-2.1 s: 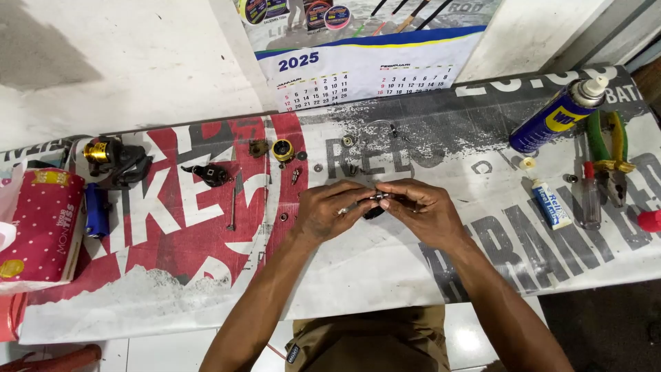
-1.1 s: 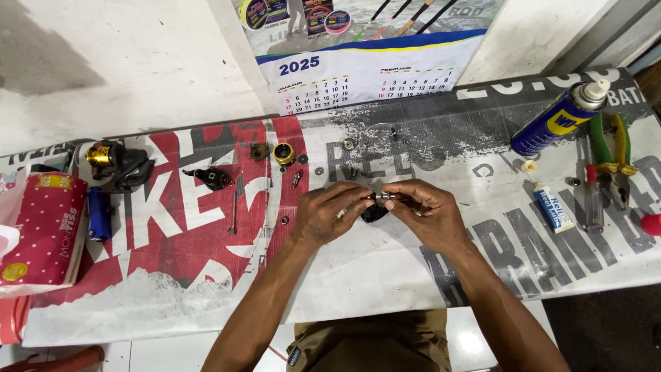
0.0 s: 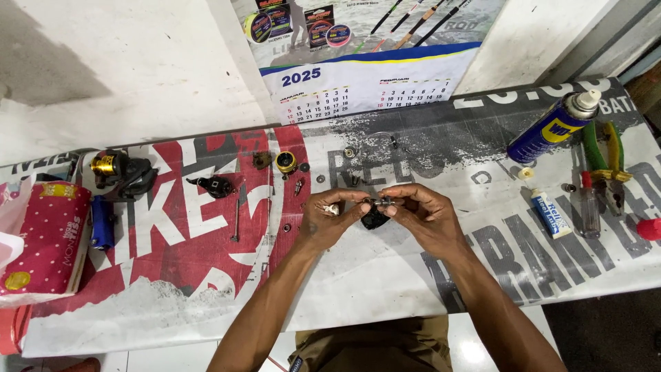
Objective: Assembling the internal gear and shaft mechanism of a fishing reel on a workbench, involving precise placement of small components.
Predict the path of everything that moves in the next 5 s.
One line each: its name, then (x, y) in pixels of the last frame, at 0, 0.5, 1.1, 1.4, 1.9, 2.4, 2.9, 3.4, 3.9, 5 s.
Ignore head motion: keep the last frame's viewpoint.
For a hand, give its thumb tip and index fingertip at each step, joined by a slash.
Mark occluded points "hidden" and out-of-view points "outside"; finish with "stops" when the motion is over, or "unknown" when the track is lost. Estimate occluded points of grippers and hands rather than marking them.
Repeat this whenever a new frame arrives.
left hand: (368, 203)/(367, 193) (366, 204)/(364, 193) (369, 225)/(368, 199) (370, 219)/(370, 202) (363, 207)/(370, 214) (369, 215)/(369, 210) (367, 211)/(366, 204) (357, 217)/(366, 218) (357, 209)/(369, 206) (325, 225)/(355, 196)
right hand: (387, 207)/(384, 191) (393, 201)/(384, 189) (382, 210)/(378, 195) (380, 212)/(379, 198) (381, 214)/(380, 201) (382, 218)/(382, 206) (385, 216)/(383, 205) (382, 218)/(374, 201) (384, 217)/(377, 204) (392, 209)/(384, 197)

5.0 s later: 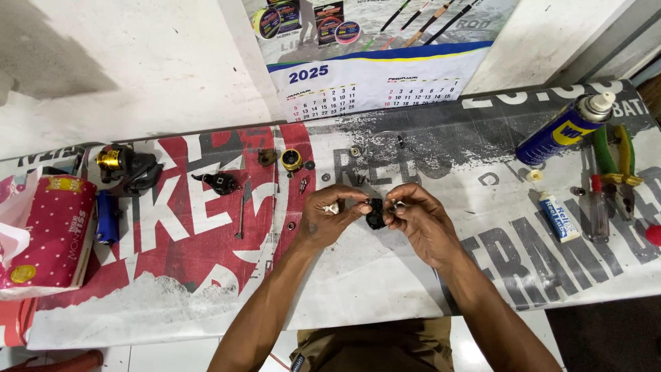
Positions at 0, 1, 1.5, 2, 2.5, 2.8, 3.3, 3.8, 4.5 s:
left hand: (331, 223)/(361, 195) (374, 203)/(376, 191) (375, 201)/(372, 194) (369, 204)/(372, 206) (364, 206)/(367, 204) (365, 204)/(365, 202) (365, 208)/(365, 203) (362, 208)/(364, 203) (367, 207)/(370, 203)
right hand: (398, 209)/(390, 197) (383, 202)/(379, 200) (381, 200)/(379, 191) (376, 207)/(371, 192) (373, 206)/(365, 198) (374, 206)/(366, 196) (375, 206)/(367, 195) (373, 208)/(367, 196) (379, 206)/(372, 195)

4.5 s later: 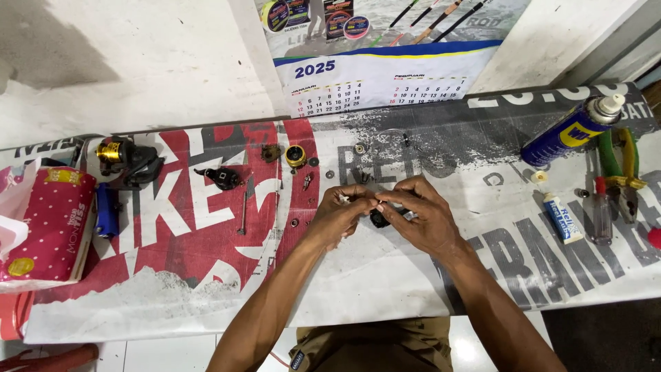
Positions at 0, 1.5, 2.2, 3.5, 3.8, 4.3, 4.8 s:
black fishing reel body: (379, 218) (381, 201) (384, 190) (376, 181) (376, 182) (378, 183) (375, 178)
metal drive gear with shaft: hidden (419, 210) (432, 192) (419, 189) (419, 189) hidden hidden
small silver ball bearing: (377, 202) (396, 208) (401, 190) (393, 187) (391, 187) (385, 187) (380, 184)
crumpled white tissue wad: (344, 198) (353, 208) (347, 202) stops
left hand: (372, 205)/(376, 200) (381, 222)/(375, 184) (381, 207)/(380, 188) (374, 200)/(368, 172) (373, 200)/(369, 174) (382, 200)/(378, 170) (376, 199)/(371, 172)
right hand: (386, 204)/(379, 193) (398, 213)/(396, 204) (407, 196)/(405, 185) (397, 191)/(397, 182) (394, 191)/(395, 181) (392, 192)/(388, 179) (384, 188)/(382, 176)

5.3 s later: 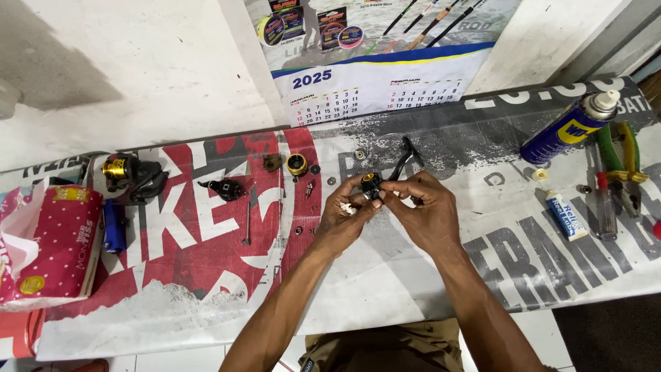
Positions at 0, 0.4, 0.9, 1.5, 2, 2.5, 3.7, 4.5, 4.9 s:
black fishing reel body: (375, 185) (375, 184) (377, 186) (360, 175) (373, 184) (372, 185) (367, 180) (371, 186) (374, 187)
small silver ball bearing: (380, 190) (381, 191) hidden hidden (399, 219) (376, 196) (396, 219) (395, 228) (391, 196)
crumpled white tissue wad: (347, 208) (348, 207) (348, 208) (329, 195) (340, 204) (345, 207) (336, 201) (342, 204) (344, 206)
left hand: (378, 204)/(373, 178) (377, 204)/(372, 178) (378, 205)/(372, 178) (356, 192)/(353, 177) (366, 203)/(361, 177) (373, 208)/(369, 182) (362, 197)/(361, 176) (365, 203)/(360, 180) (372, 204)/(365, 180)
right hand: (383, 192)/(384, 182) (385, 196)/(384, 186) (387, 200)/(384, 190) (405, 214)/(402, 213) (407, 209)/(399, 202) (382, 196)/(380, 195) (406, 226)/(405, 219) (395, 222)/(402, 222) (394, 199)/(397, 198)

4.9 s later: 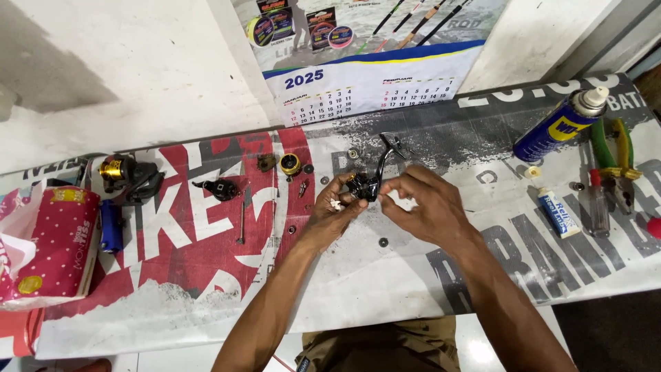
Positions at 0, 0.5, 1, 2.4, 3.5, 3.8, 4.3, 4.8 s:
small silver ball bearing: (380, 194) (365, 185) hidden hidden hidden hidden hidden hidden
left hand: (364, 203)/(357, 179) (364, 202)/(358, 178) (362, 200)/(357, 177) (361, 201)/(359, 178) (344, 189)/(351, 173) (353, 189)/(355, 171) (355, 188)/(356, 169) (349, 188)/(351, 172)
right hand: (383, 197)/(386, 196) (369, 186)/(370, 182) (368, 183)/(376, 173) (367, 178)/(362, 174) (367, 189)/(375, 182) (372, 187)/(367, 178) (370, 191)/(369, 183) (373, 185)/(393, 176)

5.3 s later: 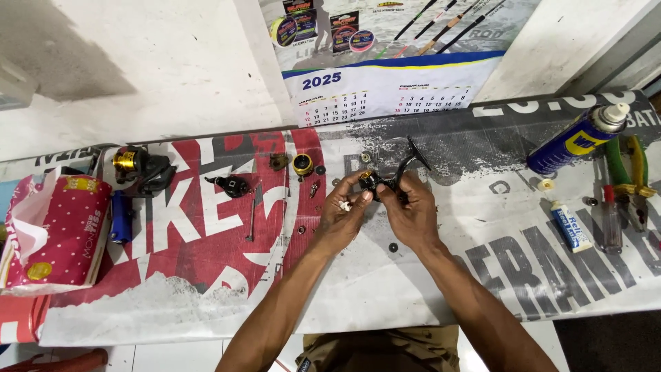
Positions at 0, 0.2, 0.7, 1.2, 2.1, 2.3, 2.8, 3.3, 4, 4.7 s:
left hand: (365, 192)/(366, 168) (369, 193)/(371, 171) (371, 194)/(372, 173) (373, 198)/(373, 178) (373, 195)/(372, 176) (375, 196)/(377, 179) (374, 196)/(371, 179) (375, 197)/(373, 178) (367, 194)/(368, 179) (358, 192)/(357, 172)
right hand: (383, 182)/(378, 177) (385, 182)/(380, 179) (384, 185)/(382, 178) (387, 185)/(383, 184) (387, 180)/(377, 179) (391, 186)/(383, 185) (390, 183)/(385, 185) (387, 180)/(380, 185) (396, 183)/(391, 198) (398, 199)/(398, 187)

